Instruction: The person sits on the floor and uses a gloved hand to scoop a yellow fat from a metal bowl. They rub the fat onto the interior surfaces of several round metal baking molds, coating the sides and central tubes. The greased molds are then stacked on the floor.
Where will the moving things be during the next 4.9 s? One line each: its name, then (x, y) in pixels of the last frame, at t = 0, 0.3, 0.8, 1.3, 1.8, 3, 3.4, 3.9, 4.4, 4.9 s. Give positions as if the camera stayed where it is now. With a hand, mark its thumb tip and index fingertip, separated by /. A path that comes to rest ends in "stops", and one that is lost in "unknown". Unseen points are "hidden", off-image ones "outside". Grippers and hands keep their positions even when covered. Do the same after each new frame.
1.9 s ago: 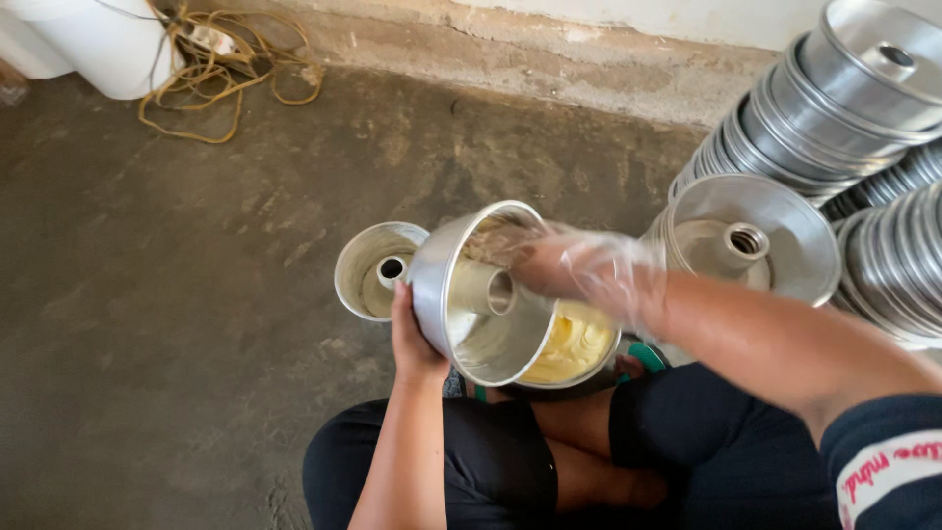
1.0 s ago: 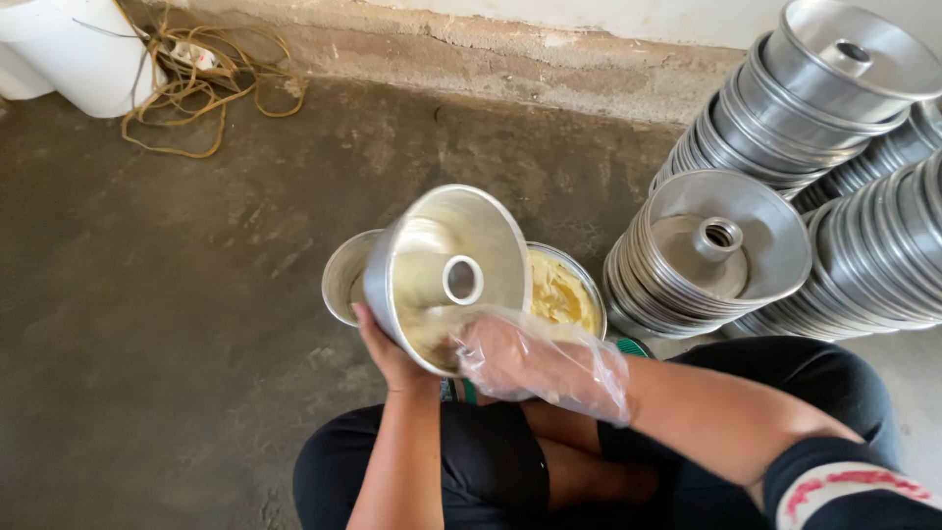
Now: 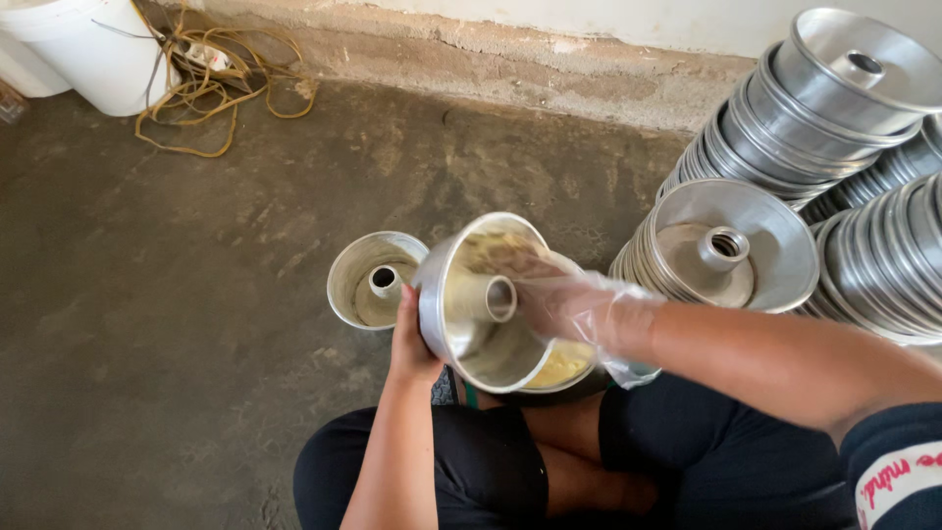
aluminum tube cake mold: (483, 302) (465, 269) (422, 223) (378, 235) (393, 227) (387, 246) (392, 218) (381, 152) (354, 134) (351, 129)
aluminum tube cake mold: (377, 280) (377, 280) (377, 280) (377, 280) (377, 280) (412, 273) (407, 249) (393, 184) (371, 169) (367, 167)
left hand: (401, 289)/(443, 276) (412, 303)/(436, 280) (463, 283)/(415, 256) (415, 280)/(383, 249) (425, 278)/(393, 240) (361, 308)/(361, 301) (369, 284)/(372, 285) (368, 223)/(373, 228) (346, 202)/(347, 208) (348, 199)/(344, 202)
right hand: (512, 308)/(486, 287) (483, 329)/(463, 307) (620, 207)/(586, 181) (594, 242)/(573, 193) (591, 230)/(567, 197) (590, 231)/(562, 198) (581, 226)/(562, 191) (588, 205)/(567, 190) stops

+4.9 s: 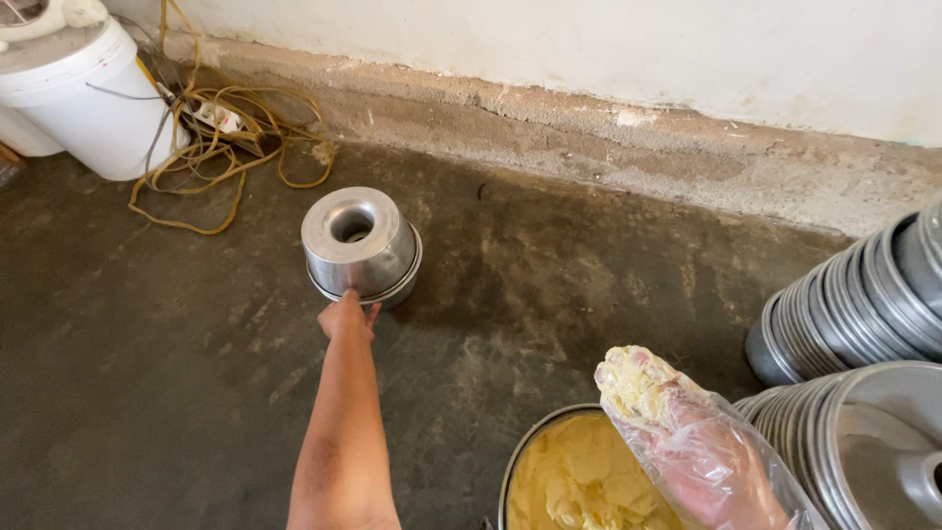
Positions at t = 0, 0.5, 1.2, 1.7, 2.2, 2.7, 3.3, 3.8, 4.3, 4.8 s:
aluminum tube cake mold: (358, 241) (354, 240) (365, 299) stops
aluminum tube cake mold: (377, 284) (374, 282) (380, 346) stops
aluminum tube cake mold: hidden hidden hidden hidden hidden hidden hidden hidden (431, 425) (445, 408)
left hand: (356, 293)/(352, 295) (358, 293)/(343, 295) (482, 355)/(471, 335) outside outside outside outside (498, 435)/(454, 376) (405, 476)/(368, 452) (405, 450)/(375, 442)
right hand: (692, 422)/(648, 379) (697, 421)/(650, 381) (850, 488)/(753, 408) unknown

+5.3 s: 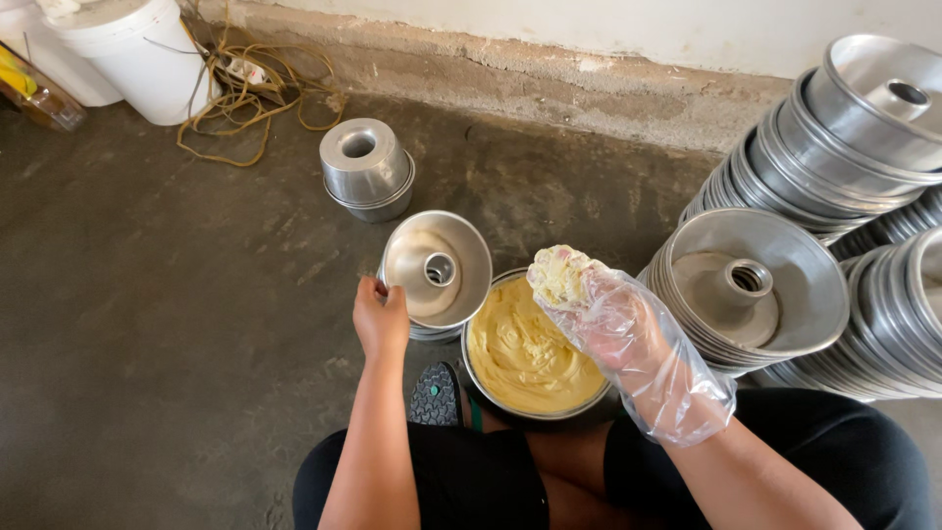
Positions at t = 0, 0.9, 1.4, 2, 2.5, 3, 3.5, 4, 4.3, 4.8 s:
aluminum tube cake mold: (436, 269) (543, 350) (538, 320) (524, 335) (499, 317) (503, 321) (446, 278) (435, 282) (438, 281) (463, 297)
left hand: (395, 290)/(385, 297) (465, 313)/(500, 315) (524, 368)/(522, 336) (502, 357)/(509, 343) (462, 310)/(488, 305) (467, 309)/(484, 304) (364, 301)/(394, 270) (351, 305)/(385, 266) (355, 303)/(390, 264) (378, 300)/(408, 270)
right hand: (599, 278)/(564, 259) (521, 368)/(507, 344) (537, 281)/(519, 277) (532, 290)/(514, 291) (494, 328)/(491, 324) (481, 330)/(479, 323) (572, 288)/(558, 271) (541, 354)/(530, 335) (594, 299)/(574, 277) (481, 338)/(471, 334)

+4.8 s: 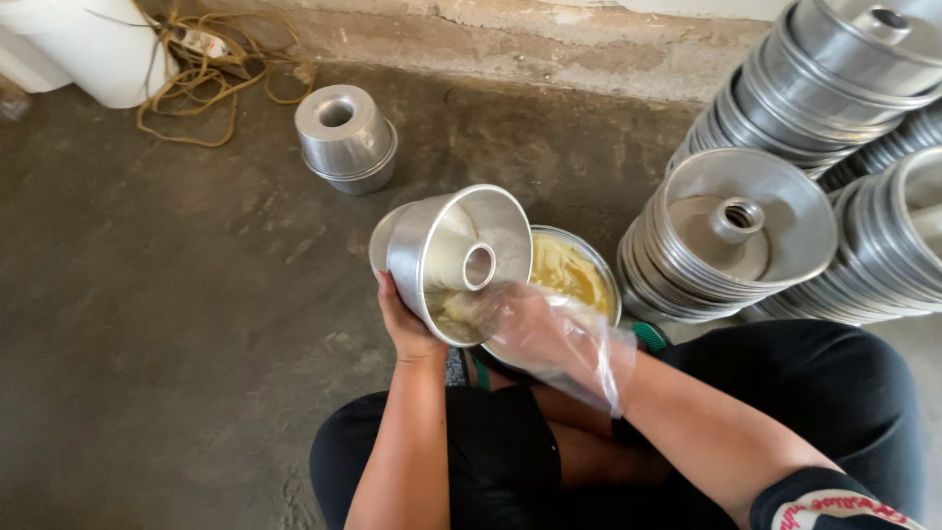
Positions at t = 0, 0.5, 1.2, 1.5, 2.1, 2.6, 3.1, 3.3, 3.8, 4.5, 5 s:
aluminum tube cake mold: (461, 265) (471, 266) (473, 277) (468, 248) (469, 261) (469, 275) (468, 267) (461, 268) (505, 298) (470, 261) (477, 252)
left hand: (375, 272)/(402, 242) (414, 279)/(436, 285) (411, 287)/(439, 275) (417, 286)/(436, 259) (401, 290)/(429, 262) (410, 283)/(437, 271) (413, 288)/(435, 282) (410, 287)/(431, 280) (430, 262)/(454, 261) (430, 291)/(441, 277) (461, 298)/(460, 273)
right hand: (484, 300)/(473, 298) (474, 312)/(461, 303) (478, 335)/(458, 330) (508, 295)/(491, 291) (501, 299)/(488, 293) (497, 313)/(482, 305) (475, 321)/(457, 300) (495, 335)/(477, 317) (517, 268)/(490, 258) (491, 322)/(474, 317) (501, 300)/(481, 303)

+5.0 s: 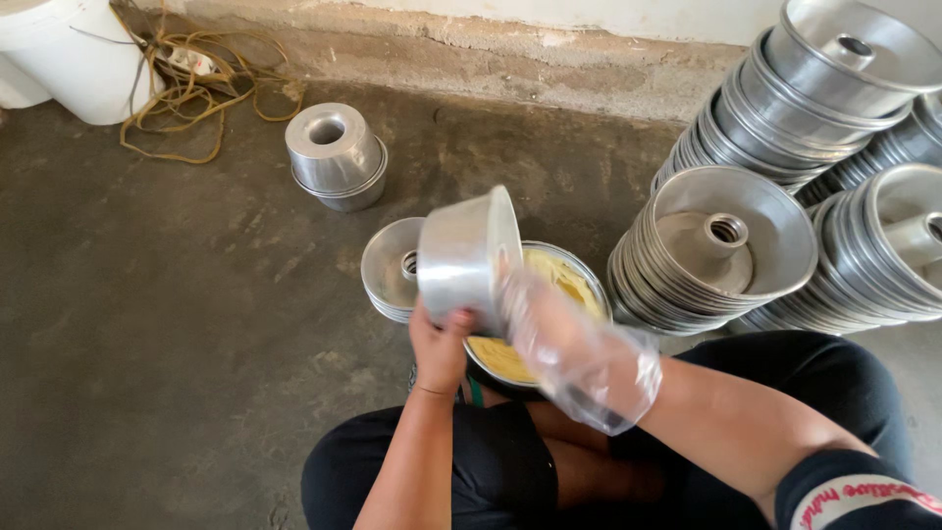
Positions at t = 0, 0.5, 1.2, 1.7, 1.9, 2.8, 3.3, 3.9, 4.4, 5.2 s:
aluminum tube cake mold: (469, 262) (469, 262) (495, 304) (484, 285) (477, 281) (484, 285) (489, 288) (491, 284) (474, 283) (470, 234)
left hand: (454, 309)/(452, 283) (432, 308)/(445, 283) (421, 266)/(451, 267) (420, 281)/(455, 277) (417, 284)/(449, 275) (459, 289)/(471, 277) (433, 280)/(465, 278) (418, 280)/(449, 264) (430, 288)/(456, 275) (492, 299)/(465, 267)
right hand: (494, 310)/(474, 314) (497, 293)/(478, 290) (515, 288)/(493, 276) (488, 317)/(472, 310) (504, 283)/(494, 272) (489, 289)/(481, 264) (498, 308)/(495, 300) (524, 276)/(500, 270) (503, 319)/(484, 307) (578, 225)/(564, 197)

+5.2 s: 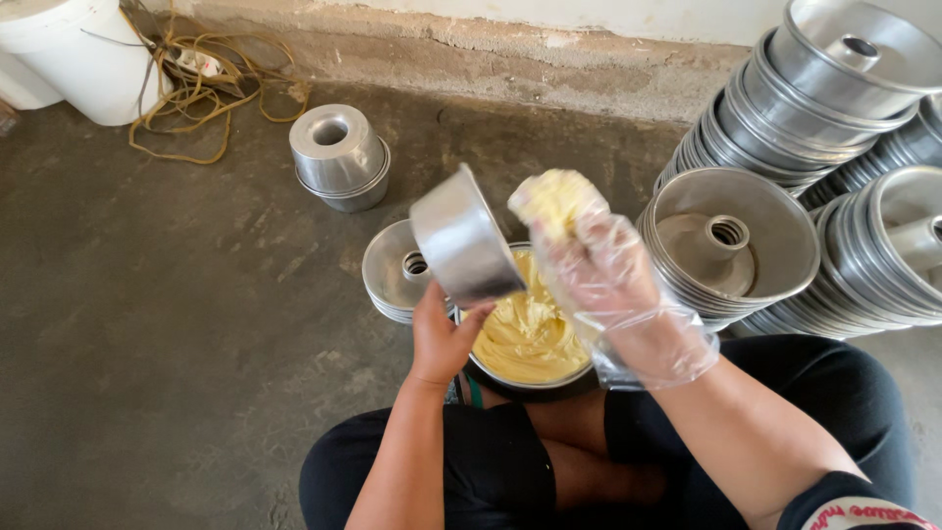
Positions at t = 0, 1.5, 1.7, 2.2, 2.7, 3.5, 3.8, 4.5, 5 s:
aluminum tube cake mold: (467, 238) (289, 301) (302, 323) stops
aluminum tube cake mold: (405, 264) (405, 264) (405, 264) (405, 264) (405, 264) (424, 255) (421, 250) (572, 282) (536, 297)
left hand: (489, 303)/(463, 272) (251, 337)/(276, 315) (273, 363)/(295, 339) (284, 365)/(281, 352) (258, 340)/(237, 323) (374, 288)/(358, 285) (367, 276)/(357, 277) (536, 330)/(486, 283) (513, 314)/(517, 306)
right hand: (571, 230)/(558, 203) (479, 231)/(463, 221) (476, 239)/(457, 229) (486, 237)/(471, 229) (561, 229)/(540, 222) (598, 227)/(572, 215) (599, 227)/(571, 218) (555, 281)/(554, 265) (516, 326)/(508, 300)

